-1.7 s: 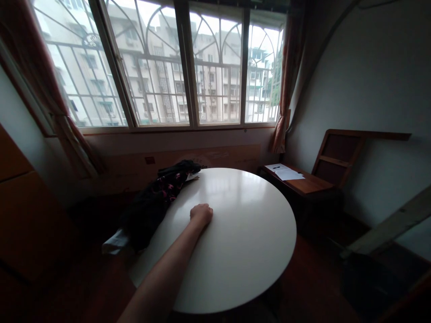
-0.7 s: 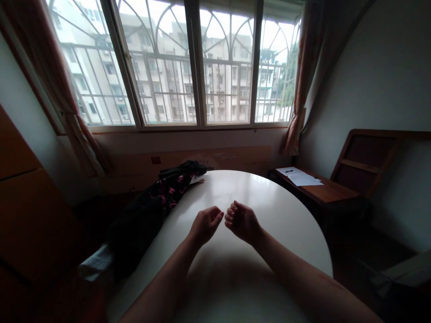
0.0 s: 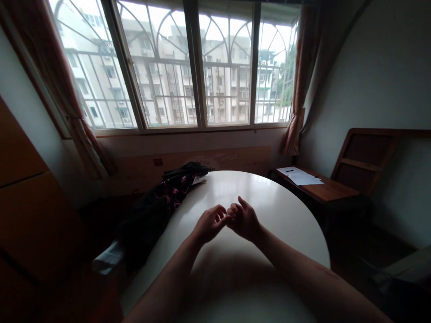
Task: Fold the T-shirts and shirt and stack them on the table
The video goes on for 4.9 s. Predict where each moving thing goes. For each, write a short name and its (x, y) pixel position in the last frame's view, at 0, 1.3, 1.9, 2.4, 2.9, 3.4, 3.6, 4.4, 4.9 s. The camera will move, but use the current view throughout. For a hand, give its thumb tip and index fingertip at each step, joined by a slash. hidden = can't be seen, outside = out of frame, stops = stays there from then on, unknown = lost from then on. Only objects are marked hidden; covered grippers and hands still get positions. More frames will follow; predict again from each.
left hand: (232, 217)/(228, 218) (223, 210)/(221, 212) (218, 207)/(218, 209) (224, 210)/(221, 204) (228, 213)/(225, 205) (226, 212)/(224, 207) (225, 212)/(223, 207) (222, 205)/(222, 203) (226, 211)/(224, 209)
right hand: (236, 197)/(238, 213) (229, 203)/(220, 211) (234, 201)/(225, 202) (227, 207)/(225, 204) (223, 214)/(223, 207) (223, 213)/(223, 207) (226, 207)/(225, 204) (222, 211)/(222, 207) (222, 211)/(222, 206)

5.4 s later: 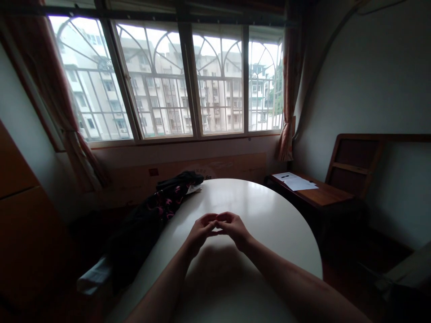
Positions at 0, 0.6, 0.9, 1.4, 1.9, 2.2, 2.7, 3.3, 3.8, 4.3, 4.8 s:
left hand: (219, 222)/(219, 218) (217, 221)/(215, 220) (218, 220)/(218, 217) (219, 222)/(217, 222) (218, 222)/(214, 221) (217, 223)/(214, 221) (213, 225)/(213, 220) (211, 225)/(211, 221) stops
right hand: (214, 222)/(216, 220) (213, 224)/(215, 219) (214, 224)/(215, 221) (213, 223)/(215, 218) (214, 223)/(216, 219) (214, 227)/(216, 220) (216, 226)/(216, 221) (215, 230)/(212, 228) (215, 230)/(210, 227) (215, 229)/(211, 225) (217, 227)/(213, 224)

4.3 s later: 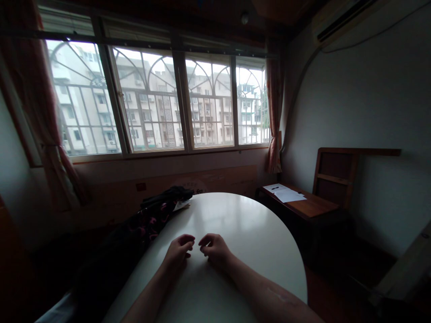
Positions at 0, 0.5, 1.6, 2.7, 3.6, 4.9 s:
left hand: (194, 243)/(195, 240) (195, 244)/(196, 241) (196, 245)/(198, 241) (196, 247)/(200, 245) stops
right hand: (202, 250)/(198, 246) (204, 248)/(200, 244) (203, 248)/(200, 244) (207, 243)/(206, 242) (207, 243)/(206, 242) (204, 246)/(203, 244)

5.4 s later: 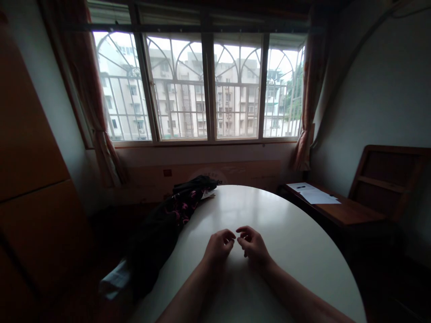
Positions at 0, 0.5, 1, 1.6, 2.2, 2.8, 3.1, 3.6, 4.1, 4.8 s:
left hand: (232, 242)/(236, 239) (231, 237)/(235, 238) (232, 228)/(234, 248) (230, 233)/(233, 249) (243, 236)/(243, 254) (251, 241)/(254, 263) (249, 238)/(251, 262) (262, 253)/(259, 269) (273, 267)/(271, 274) (253, 249)/(254, 221)
right hand: (238, 239)/(236, 233) (241, 231)/(238, 228) (240, 235)/(241, 224) (242, 233)/(239, 225) (241, 224)/(235, 227) (238, 230)/(230, 228) (237, 229)/(232, 230) (248, 219)/(235, 240) (250, 223)/(234, 228) (255, 217)/(240, 221)

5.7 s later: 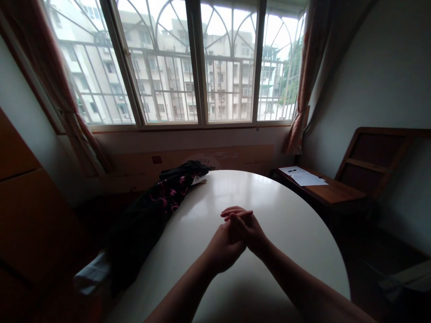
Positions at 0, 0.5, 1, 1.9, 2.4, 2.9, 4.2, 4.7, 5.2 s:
left hand: (244, 242)/(252, 215) (249, 248)/(245, 210) (257, 251)/(256, 222) (260, 255)/(265, 246) (265, 262)/(269, 255) (265, 263)/(271, 254) (269, 266)/(272, 267) (260, 257)/(270, 253) (256, 252)/(264, 254)
right hand: (230, 214)/(225, 218) (240, 203)/(230, 218) (238, 213)/(222, 212) (238, 206)/(224, 212) (228, 214)/(220, 219) (238, 208)/(238, 225) (226, 217)/(217, 232) (230, 210)/(231, 204) unknown

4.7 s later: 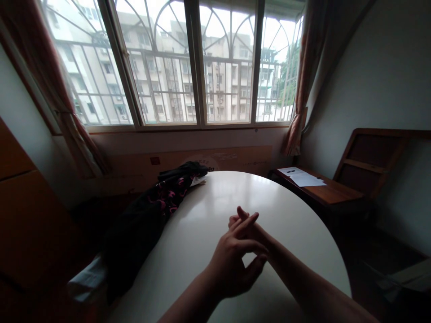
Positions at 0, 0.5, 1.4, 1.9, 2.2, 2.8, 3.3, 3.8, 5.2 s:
left hand: (261, 262)/(271, 257) (257, 257)/(265, 258) (218, 218)/(207, 229) (223, 217)/(211, 230) (231, 219)/(224, 227) (247, 241)/(249, 234) (243, 243)/(247, 232) (244, 242)/(244, 235) (243, 236)/(245, 234)

